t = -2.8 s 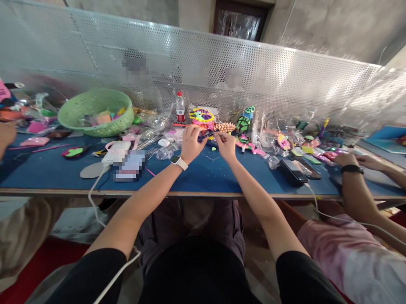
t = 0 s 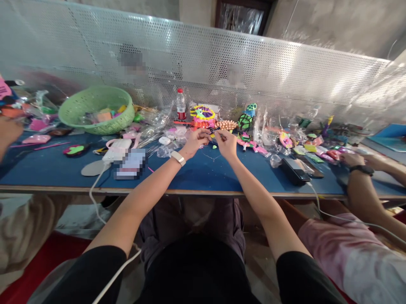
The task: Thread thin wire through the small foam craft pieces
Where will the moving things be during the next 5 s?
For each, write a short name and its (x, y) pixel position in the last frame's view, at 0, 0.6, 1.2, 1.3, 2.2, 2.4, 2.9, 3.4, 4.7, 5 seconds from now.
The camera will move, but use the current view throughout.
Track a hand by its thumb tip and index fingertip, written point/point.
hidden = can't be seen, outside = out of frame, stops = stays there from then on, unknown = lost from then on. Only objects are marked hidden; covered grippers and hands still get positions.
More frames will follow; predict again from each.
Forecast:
left hand: (210, 141)/(210, 134) (212, 130)/(207, 138) (207, 135)/(211, 135) (206, 135)/(212, 134) (210, 140)/(208, 139) (213, 134)/(208, 138) (209, 136)/(212, 134) (209, 133)/(211, 135) (211, 134)/(211, 136) (209, 131)/(208, 135)

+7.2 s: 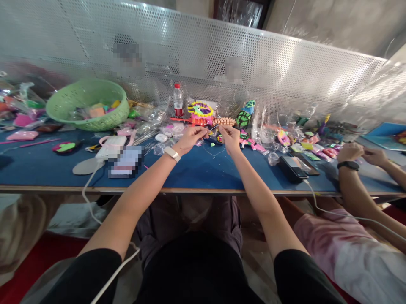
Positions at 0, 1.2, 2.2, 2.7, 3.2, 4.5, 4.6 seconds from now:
right hand: (218, 125)/(214, 128) (216, 127)/(213, 130) (216, 127)/(213, 130) (216, 129)/(213, 132) (216, 127)/(214, 130) (210, 130)/(212, 134) (209, 131)/(212, 135)

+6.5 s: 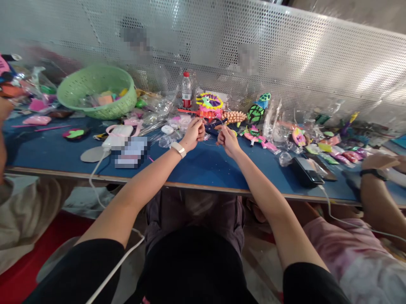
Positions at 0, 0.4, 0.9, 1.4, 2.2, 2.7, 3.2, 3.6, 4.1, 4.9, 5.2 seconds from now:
thin wire loop: (211, 138) (212, 137) (210, 138) (220, 140) (218, 152) stops
dark blue pliers: (213, 130) (213, 130) (213, 130) (213, 130) (213, 130) (213, 130) (213, 130) (210, 115) (211, 115) (206, 77) (207, 73)
straight thin wire: hidden hidden hidden hidden hidden hidden hidden hidden (164, 127) (201, 123) (204, 127)
left hand: (202, 121)/(204, 124) (205, 119)/(207, 124) (205, 118)/(205, 123) (209, 129)/(206, 138) (176, 133)/(177, 137) (152, 128)/(153, 131) (154, 129)/(156, 131) (146, 123)/(148, 125) (160, 128)/(164, 132) (206, 120)/(203, 121) (210, 123)/(208, 122)
right hand: (219, 122)/(216, 129) (222, 120)/(219, 128) (218, 125)/(215, 128) (226, 126)/(227, 130) (229, 151)/(226, 150) (225, 148)/(222, 148) (228, 142)/(224, 141) (216, 135)/(215, 137) (216, 136)/(216, 136) (220, 131)/(226, 134) (218, 133)/(223, 137)

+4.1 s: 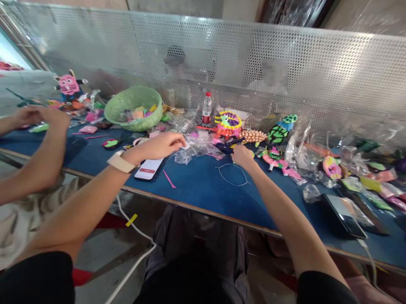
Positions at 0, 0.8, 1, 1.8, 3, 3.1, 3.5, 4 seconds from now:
straight thin wire: (182, 145) (218, 142) (220, 145) (224, 151) (223, 150) (223, 149) (228, 143) (225, 145)
left hand: (179, 146)/(181, 149) (224, 139)/(220, 139) (227, 143)/(226, 141) (230, 150)/(225, 150) (231, 149)/(229, 146) (231, 149)/(229, 147) (228, 150)/(231, 145) (227, 150)/(232, 139)
right hand: (232, 154)/(233, 153) (237, 151)/(243, 155) (234, 153)/(240, 158) (235, 165)/(235, 159) (228, 154)/(234, 153) (230, 152)/(235, 154) (232, 150)/(234, 160) (230, 150)/(231, 157)

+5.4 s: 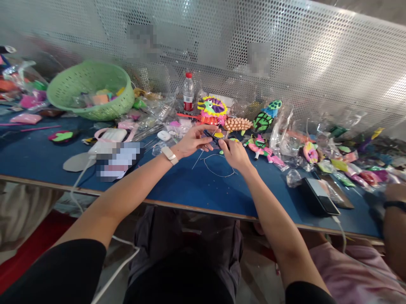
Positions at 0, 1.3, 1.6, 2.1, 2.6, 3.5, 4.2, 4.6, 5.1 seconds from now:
dark blue pliers: (215, 139) (214, 141) (217, 145) (216, 147) (217, 146) (220, 146) (222, 147) (222, 147) (223, 143)
left hand: (214, 141)/(218, 129) (211, 143)/(216, 133) (216, 141)/(215, 135) (214, 137)/(211, 140) (216, 135)/(212, 137) (216, 141)/(215, 144) (217, 142)/(217, 145) (218, 141)/(218, 144) (207, 125)/(213, 126)
right hand: (217, 138)/(219, 151) (217, 139)/(221, 154) (218, 139)/(226, 155) (215, 144)/(223, 156) (217, 143)/(221, 156) (218, 142)/(226, 157) (218, 142)/(227, 157) (218, 142)/(227, 156) (218, 146)/(224, 148)

